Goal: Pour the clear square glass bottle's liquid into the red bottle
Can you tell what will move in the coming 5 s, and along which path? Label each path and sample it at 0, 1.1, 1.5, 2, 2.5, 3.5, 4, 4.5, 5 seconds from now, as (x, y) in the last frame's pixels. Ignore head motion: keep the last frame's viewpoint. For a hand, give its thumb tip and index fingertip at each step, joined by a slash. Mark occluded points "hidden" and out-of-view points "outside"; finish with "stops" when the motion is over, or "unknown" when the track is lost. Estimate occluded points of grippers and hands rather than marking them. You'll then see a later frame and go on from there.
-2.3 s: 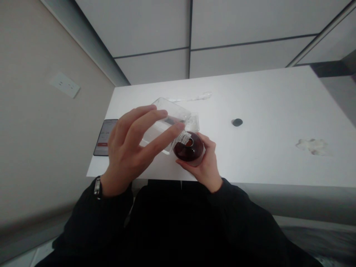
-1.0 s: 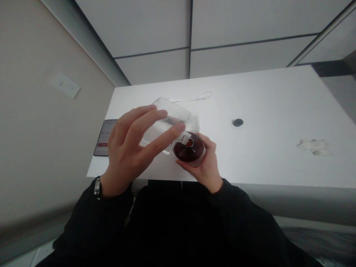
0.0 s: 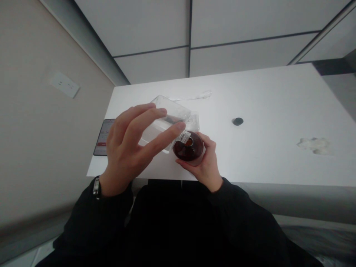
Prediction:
left hand: (161, 133)/(182, 124) (162, 136)/(187, 126) (159, 135)/(189, 126) (162, 134)/(189, 126) (163, 135)/(187, 128) (161, 136)/(193, 128) (162, 138)/(192, 127) (162, 136)/(190, 127) (162, 136)/(188, 127)

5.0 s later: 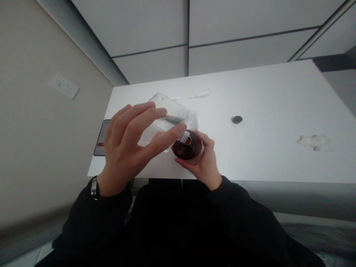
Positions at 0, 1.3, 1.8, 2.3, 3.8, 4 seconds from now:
left hand: (160, 135)/(185, 126) (157, 134)/(187, 127) (159, 135)/(186, 128) (159, 135)/(181, 126) (157, 135)/(179, 132) (156, 135)/(181, 132)

